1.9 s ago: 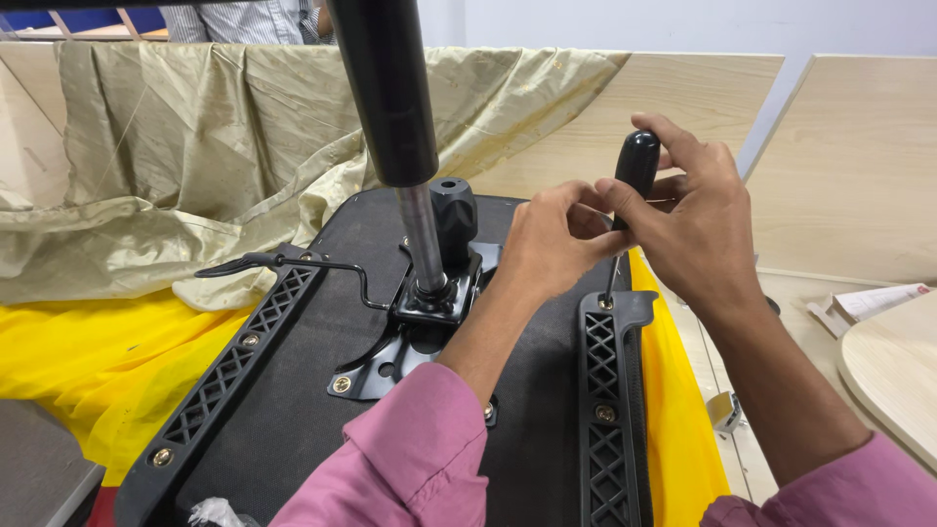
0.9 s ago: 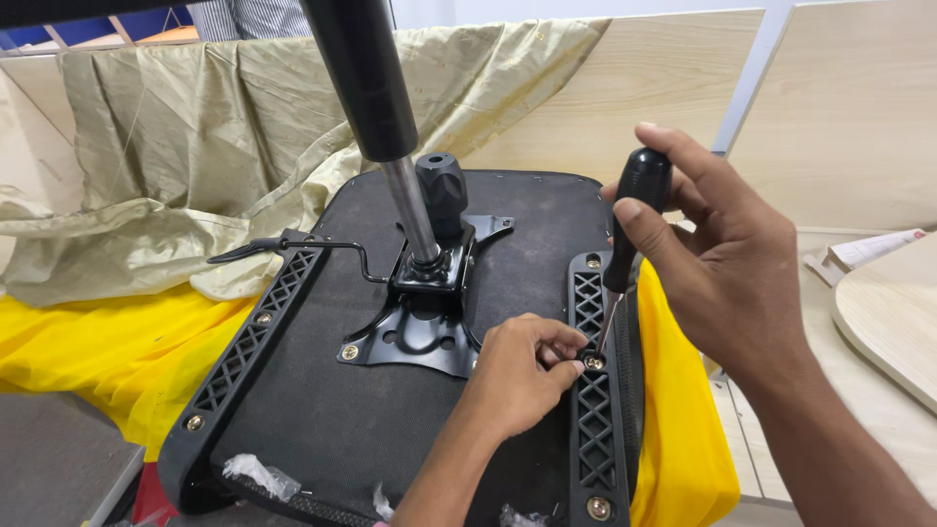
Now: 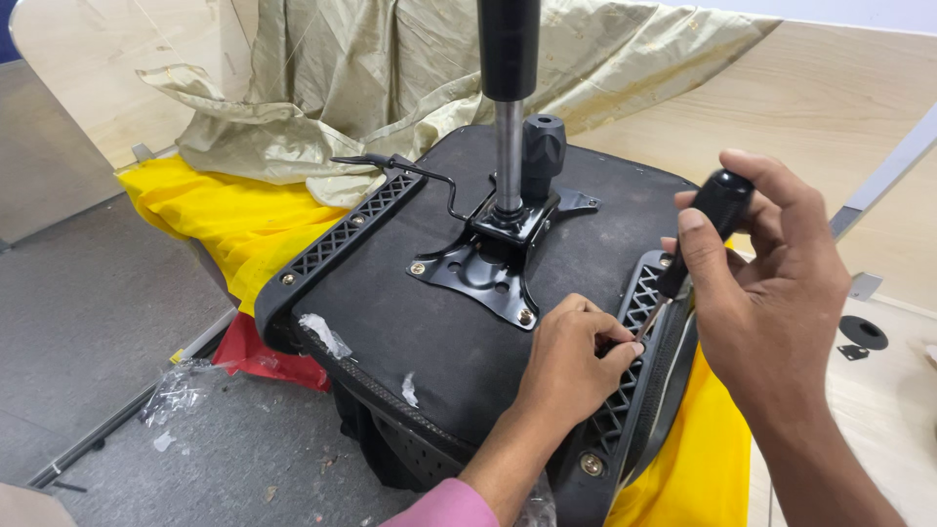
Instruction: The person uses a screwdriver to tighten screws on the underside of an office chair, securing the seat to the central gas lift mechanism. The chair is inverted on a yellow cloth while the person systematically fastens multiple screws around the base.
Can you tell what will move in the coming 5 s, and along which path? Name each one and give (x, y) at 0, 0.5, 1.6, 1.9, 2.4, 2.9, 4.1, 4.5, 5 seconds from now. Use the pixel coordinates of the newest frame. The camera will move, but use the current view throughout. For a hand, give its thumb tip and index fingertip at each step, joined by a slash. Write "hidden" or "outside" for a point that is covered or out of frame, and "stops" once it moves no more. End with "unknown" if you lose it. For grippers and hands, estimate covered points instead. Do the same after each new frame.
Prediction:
black-handled screwdriver: (688, 249) (660, 269) (675, 250) (675, 254) (689, 254) (669, 247) stops
left hand: (636, 352)/(629, 346) (632, 352)/(626, 340) (647, 353)/(641, 337) (645, 353)/(633, 338) (643, 350)/(630, 338) (665, 275)/(672, 257) (692, 293)/(658, 296) (694, 294)/(702, 280) (699, 281)/(691, 288)
right hand: (691, 219)/(729, 158) (720, 170)/(714, 199) (703, 162)/(683, 190) (714, 168)/(689, 201) (707, 176)/(688, 222) (678, 180)/(651, 187) (677, 94)/(653, 169) (696, 86)/(670, 183) (717, 57)/(688, 173)

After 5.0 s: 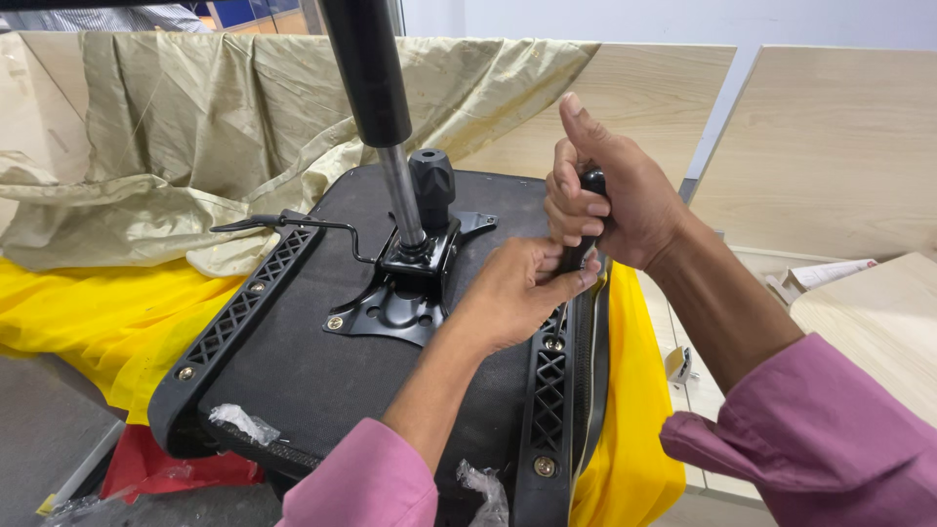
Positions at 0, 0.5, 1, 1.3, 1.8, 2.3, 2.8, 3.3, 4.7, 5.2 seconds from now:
left hand: (604, 271)/(599, 278) (593, 299)/(595, 284) (596, 291)/(593, 300) (587, 280)/(581, 263) (592, 288)/(562, 275) (591, 286)/(576, 275) (593, 284)/(599, 275) (612, 279)/(610, 267) (584, 306)/(541, 299) (594, 293)/(548, 293)
right hand: (573, 86)/(574, 184) (560, 121)/(575, 198) (583, 82)/(597, 196) (541, 141)/(561, 174) (571, 146)/(563, 178) (557, 149)/(567, 162) (575, 224)/(589, 180) (572, 226)/(550, 174) (557, 241)/(565, 179) (562, 226)/(562, 174)

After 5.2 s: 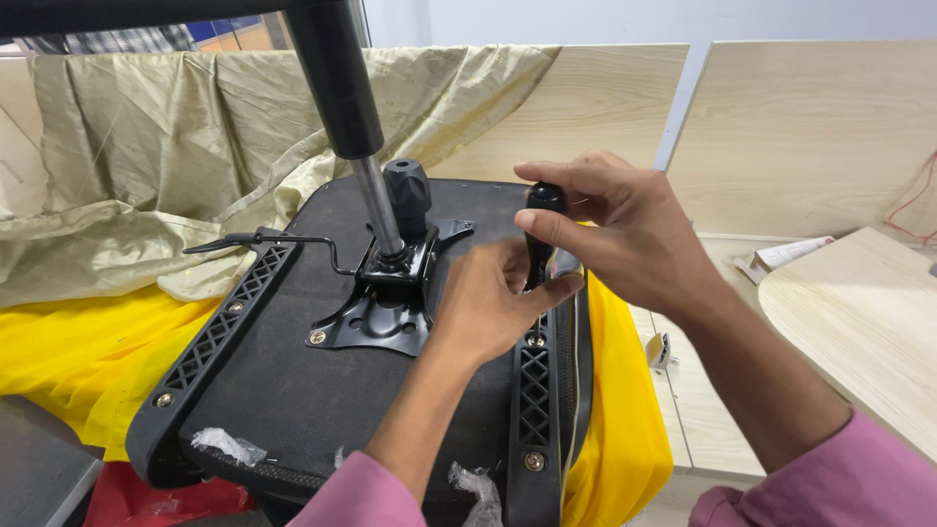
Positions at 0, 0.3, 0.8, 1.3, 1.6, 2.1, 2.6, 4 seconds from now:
black-handled screwdriver: (539, 249) (538, 252) (539, 245) (537, 238) (543, 241) (546, 239) (538, 239) (559, 246)
left hand: (568, 289)/(524, 294) (561, 289)/(522, 283) (562, 283)/(538, 259) (564, 271)/(566, 247) (552, 284)/(530, 258) (553, 270)/(560, 242) (571, 258)/(564, 250) (560, 280)/(547, 247)
right hand: (532, 227)/(529, 177) (527, 230)/(521, 173) (537, 225)/(533, 174) (543, 203)/(539, 146) (539, 210)/(543, 159) (545, 203)/(544, 158) (550, 193)/(539, 163) (531, 205)/(544, 174)

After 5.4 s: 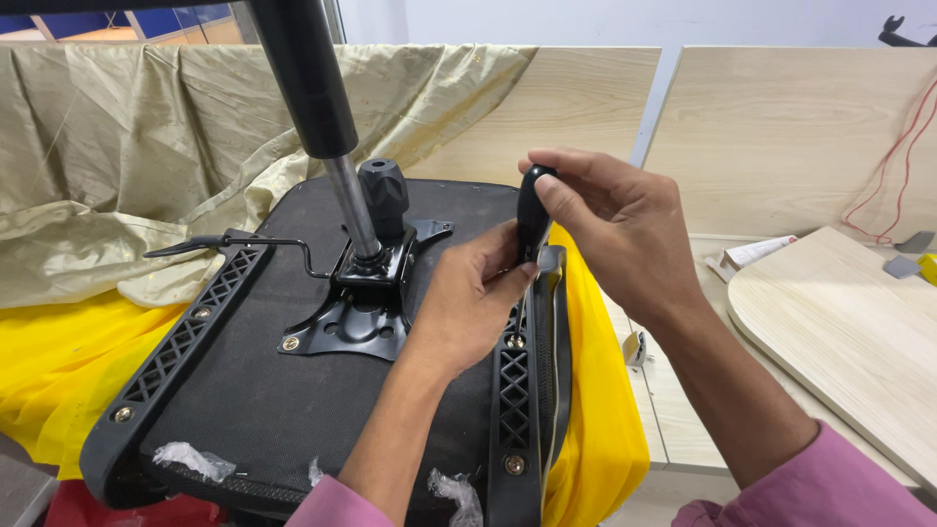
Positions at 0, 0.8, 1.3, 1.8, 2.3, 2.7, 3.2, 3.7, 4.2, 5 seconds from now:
left hand: (546, 262)/(553, 223) (550, 288)/(514, 272) (547, 279)/(506, 267) (554, 269)/(539, 249) (545, 261)/(545, 222) (579, 275)/(554, 224) (541, 269)/(497, 263) (549, 286)/(518, 235) (549, 278)/(531, 255) (527, 345)/(515, 339)
right hand: (540, 189)/(533, 156) (510, 217)/(528, 154) (508, 222)/(512, 167) (551, 201)/(531, 139) (529, 198)/(524, 148) (514, 195)/(522, 166) (492, 211)/(525, 182) (522, 191)/(545, 155) (524, 196)/(524, 166) (552, 211)/(540, 169)

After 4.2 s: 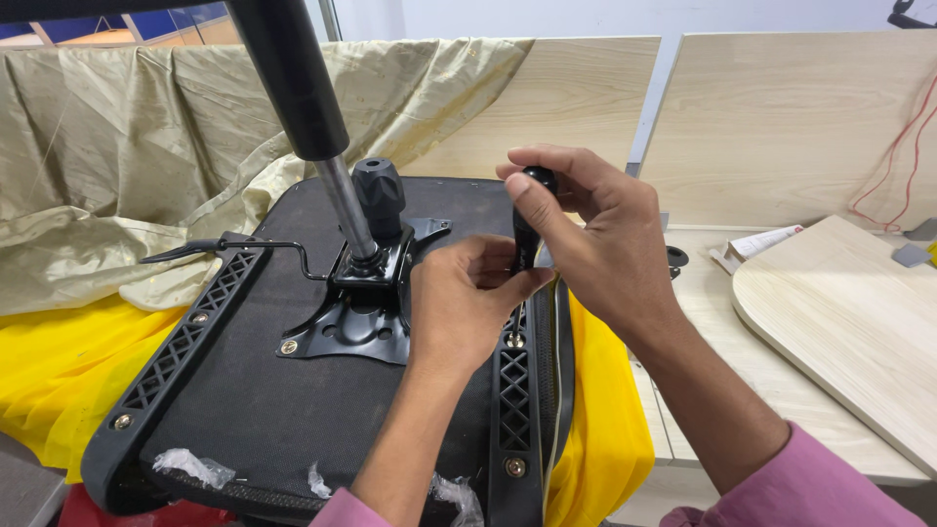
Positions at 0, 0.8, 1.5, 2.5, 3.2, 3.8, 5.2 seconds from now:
left hand: (545, 274)/(526, 250) (525, 341)/(512, 335) (523, 344)/(513, 342) (541, 345)/(502, 335) (529, 339)/(505, 340) (538, 332)/(505, 341) (531, 336)/(507, 327)
right hand: (515, 190)/(515, 159) (545, 205)/(532, 161) (533, 195)/(537, 158) (551, 192)/(539, 148) (554, 198)/(552, 143) (523, 197)/(515, 166) (515, 201)/(523, 156)

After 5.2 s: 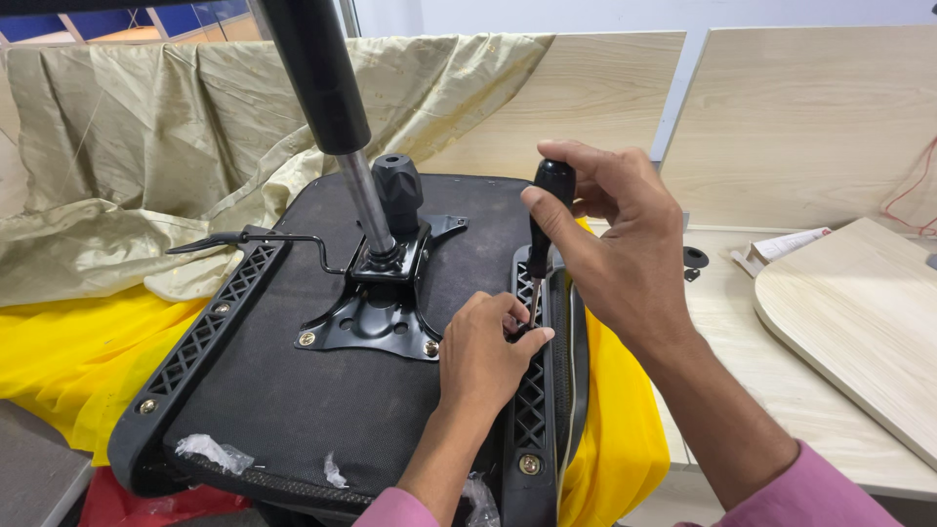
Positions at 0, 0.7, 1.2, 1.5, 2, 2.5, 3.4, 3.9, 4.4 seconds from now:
right hand: (534, 199)/(543, 153) (531, 198)/(549, 150) (529, 203)/(537, 158) (535, 200)/(549, 158) (535, 202)/(552, 162) (541, 196)/(547, 150) (531, 201)/(560, 162) (528, 200)/(541, 160) (545, 194)/(564, 152)

